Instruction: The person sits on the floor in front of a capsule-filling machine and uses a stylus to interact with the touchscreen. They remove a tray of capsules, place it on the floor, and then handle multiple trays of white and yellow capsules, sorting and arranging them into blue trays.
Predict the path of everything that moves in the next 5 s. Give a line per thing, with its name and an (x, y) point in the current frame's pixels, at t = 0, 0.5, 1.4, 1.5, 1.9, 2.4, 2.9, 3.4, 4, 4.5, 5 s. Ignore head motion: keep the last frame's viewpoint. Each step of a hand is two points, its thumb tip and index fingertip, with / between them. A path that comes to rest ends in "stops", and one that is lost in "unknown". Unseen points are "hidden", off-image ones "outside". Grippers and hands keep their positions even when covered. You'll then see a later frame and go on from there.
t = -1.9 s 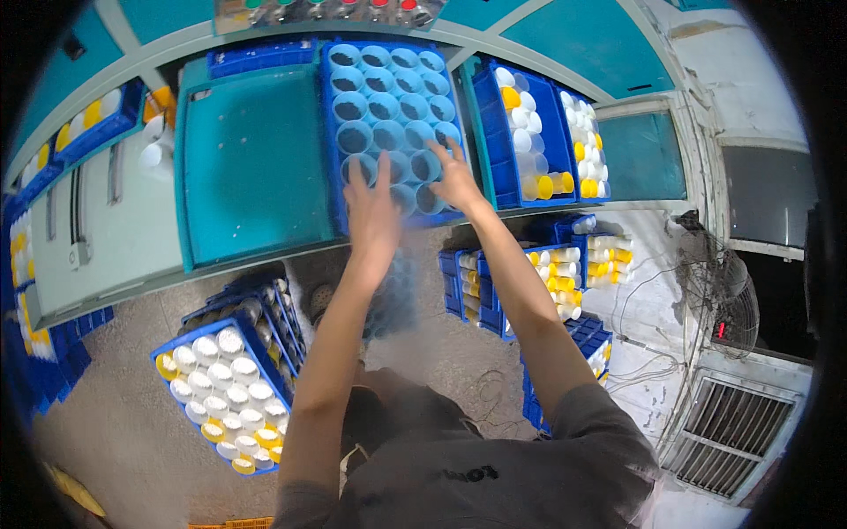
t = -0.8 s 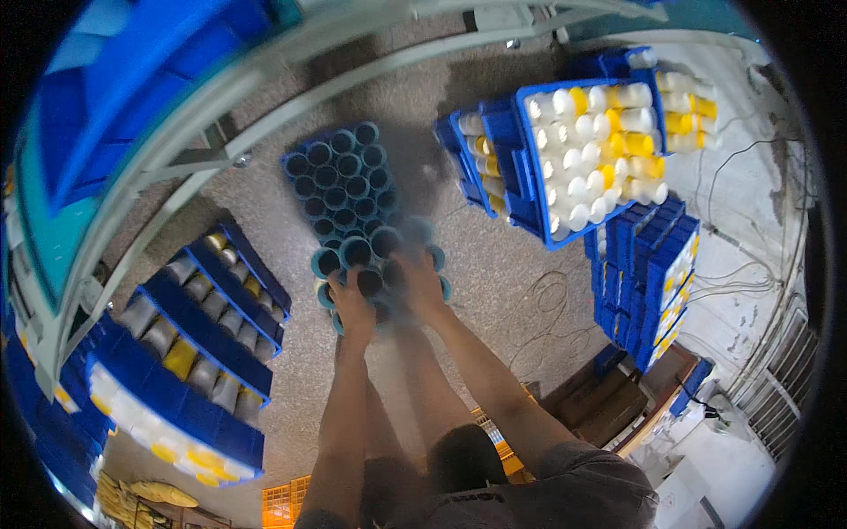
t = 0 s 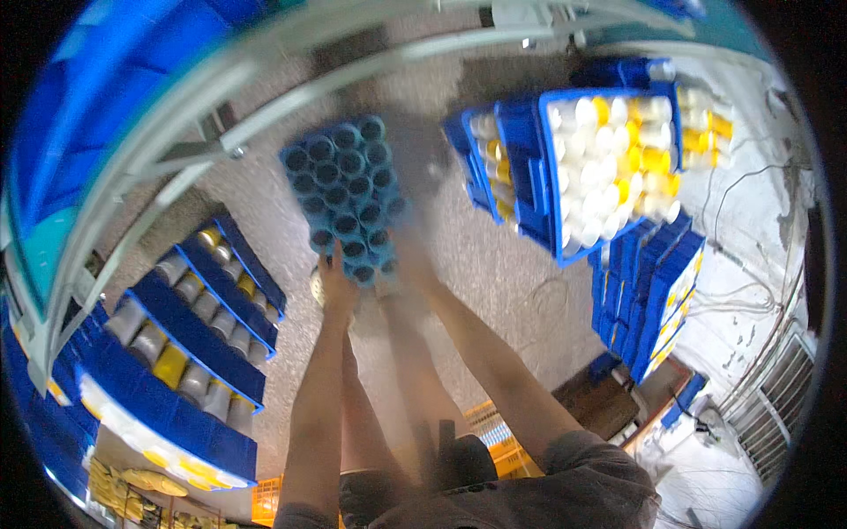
bunch of light blue cups: hidden hidden (333, 308) (391, 299) (332, 170) (338, 170) (344, 163) stops
blue plastic tray: (93, 93) (93, 93) (93, 93) (93, 93) (93, 93) (93, 93) hidden (603, 448) (598, 472) (603, 468) (605, 469)

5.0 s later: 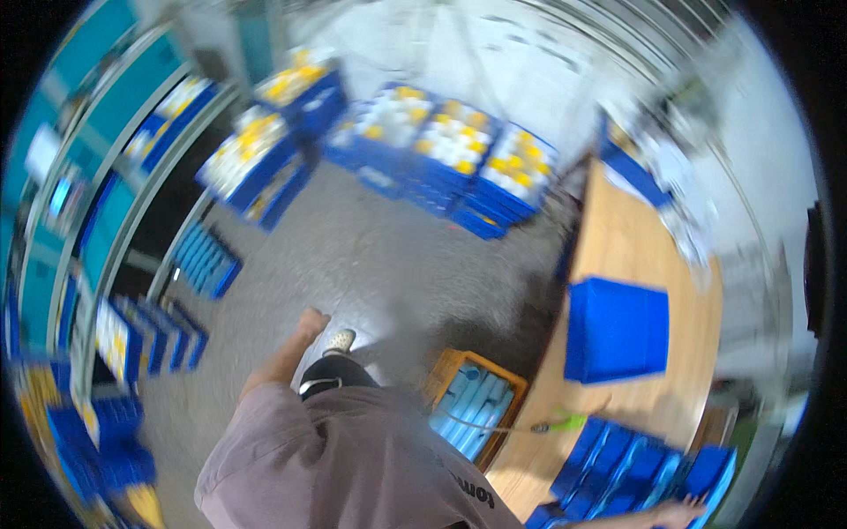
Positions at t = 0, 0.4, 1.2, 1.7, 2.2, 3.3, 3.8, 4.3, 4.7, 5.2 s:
blue tray of light blue cups: (705, 487) (639, 338) (113, 209) stops
green air blow gun with hose: (566, 425) (566, 425) (566, 425) (566, 425) (566, 425) (566, 425) (570, 424) (464, 476) outside outside
left hand: (325, 317)/(320, 324) (291, 344)/(294, 349) (28, 280)/(33, 290) (82, 331)/(83, 335) (119, 361)/(122, 363) (228, 301)/(233, 303) (335, 273)/(330, 273) outside unknown
right hand: (709, 506)/(710, 494) (637, 462)/(626, 461) (118, 194)/(119, 200) (117, 215)/(120, 221) (122, 320)/(131, 316) (334, 434)/(340, 438) (538, 421)/(548, 427) (442, 473)/(462, 478) outside outside

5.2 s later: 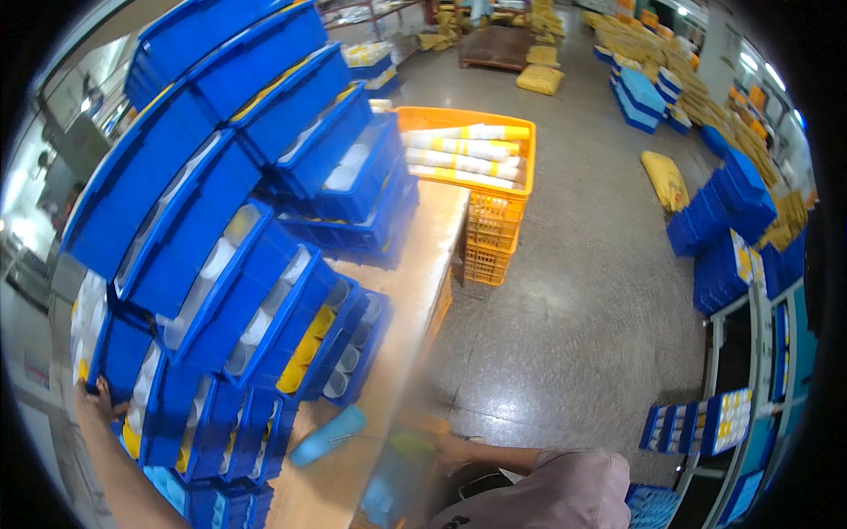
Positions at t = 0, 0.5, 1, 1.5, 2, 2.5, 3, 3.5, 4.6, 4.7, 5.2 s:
green air blow gun with hose: (410, 443) (389, 483) outside outside outside outside outside hidden hidden hidden outside
blue tray of open white and yellow cups: (109, 331) (68, 406) outside outside outside outside outside outside outside outside outside
left hand: (79, 360)/(90, 378) (110, 513)/(111, 504) outside outside (609, 528)/(629, 516) (612, 519)/(623, 511) (619, 518)/(623, 511) (617, 526)/(625, 518) outside/(627, 525) outside/(629, 524) outside/(631, 516)
right hand: (428, 467)/(412, 443) (424, 474)/(405, 462) outside outside outside outside outside outside outside outside outside

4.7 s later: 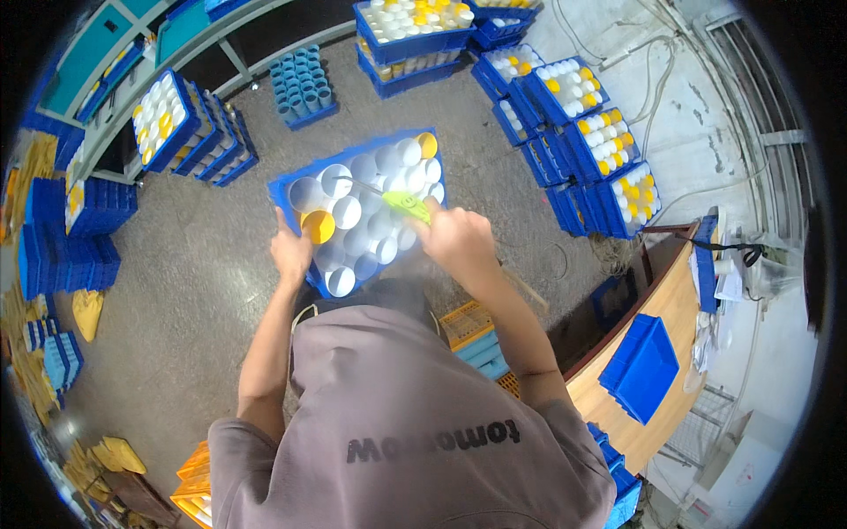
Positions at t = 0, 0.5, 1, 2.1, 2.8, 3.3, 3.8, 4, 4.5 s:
green air blow gun with hose: (406, 205) (381, 239) (390, 263) (443, 190) (414, 190) (371, 218) (332, 248) (311, 232) (258, 166)
blue tray of open white and yellow cups: (360, 212) (350, 215) (333, 215) (316, 196) (301, 186) (298, 187) (286, 196) (279, 192) (261, 162)
left hand: (306, 226)/(275, 207) (302, 230)/(269, 216) (287, 236)/(255, 230) (254, 247)/(253, 245) (240, 232)/(240, 229) (245, 228)/(242, 232) (246, 223)/(225, 226) (243, 217)/(222, 221) (231, 186)/(206, 187)
right hand: (406, 226)/(429, 211) (383, 254)/(401, 238) (390, 277)/(411, 268) (440, 200)/(464, 201) (411, 200)/(440, 204) (369, 228)/(391, 229) (331, 254)/(354, 247) (312, 238)/(337, 234) (255, 177)/(280, 167)

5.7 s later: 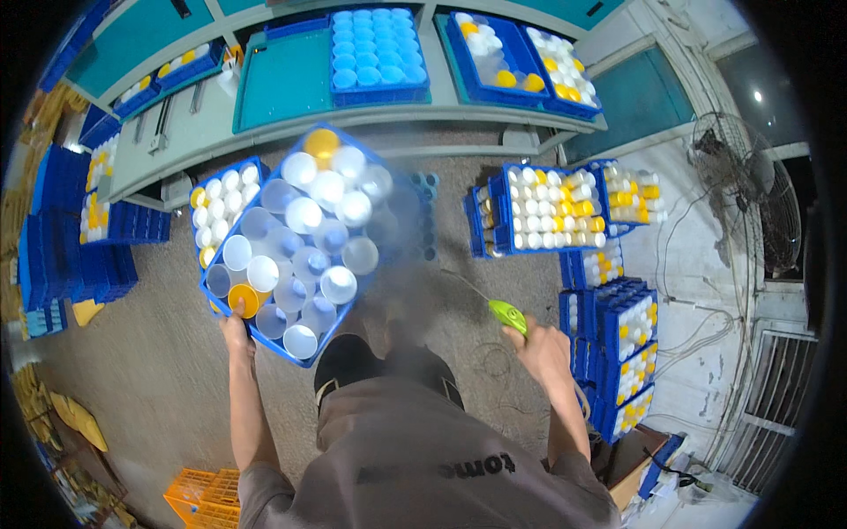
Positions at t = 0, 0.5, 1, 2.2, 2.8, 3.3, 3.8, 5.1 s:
green air blow gun with hose: (507, 315) (470, 299) (481, 247) (476, 276) (518, 423) (627, 461) (616, 523) hidden
blue tray of open white and yellow cups: (307, 242) (260, 117) (280, 74) (284, 62) hidden hidden hidden hidden
left hand: (240, 296)/(238, 293) (223, 151)/(228, 157) (271, 99)/(273, 112) (335, 76)/(330, 72) (480, 268)/(475, 266) (493, 285)/(486, 285) (550, 335)/(544, 333) (366, 521)/(365, 519)
right hand: (506, 330)/(525, 324) (463, 305)/(479, 315) (477, 254)/(491, 262) (465, 283)/(467, 292) (517, 425)/(508, 427) (599, 499)/(598, 493) (593, 487)/(590, 487) (279, 510)/(276, 504)

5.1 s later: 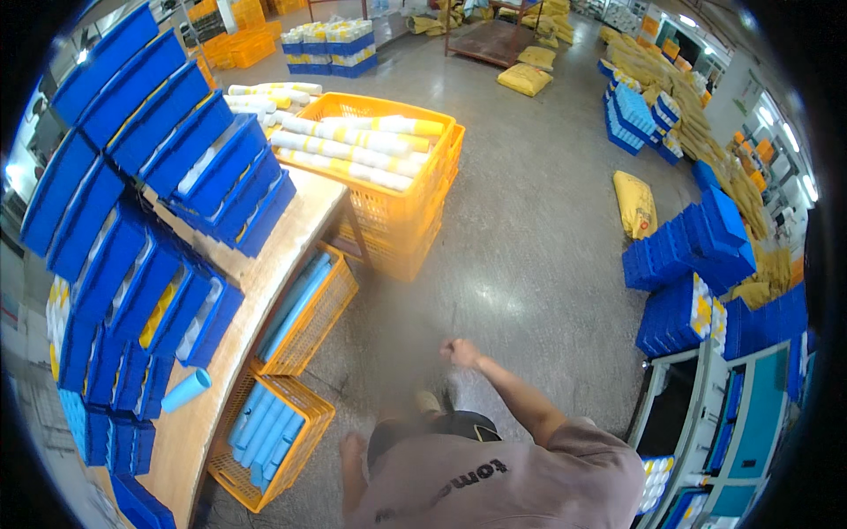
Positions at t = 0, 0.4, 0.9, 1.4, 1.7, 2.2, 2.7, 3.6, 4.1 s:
long stack of nested white and yellow cups: hidden (343, 76) (353, 51) (364, 34) (363, 29) (491, 167) outside hidden hidden
left hand: (354, 432)/(357, 433) (376, 168)/(376, 151) (397, 133)/(391, 128) (367, 135)/(357, 144) (392, 129)/(377, 137) (416, 259)/(412, 267) (524, 457)/(501, 464) outside outside
right hand: (441, 355)/(444, 350) (406, 211)/(408, 204) (382, 161)/(387, 140) (391, 137)/(387, 136) (445, 153)/(421, 158) (452, 266)/(423, 268) (471, 428)/(467, 436) outside outside

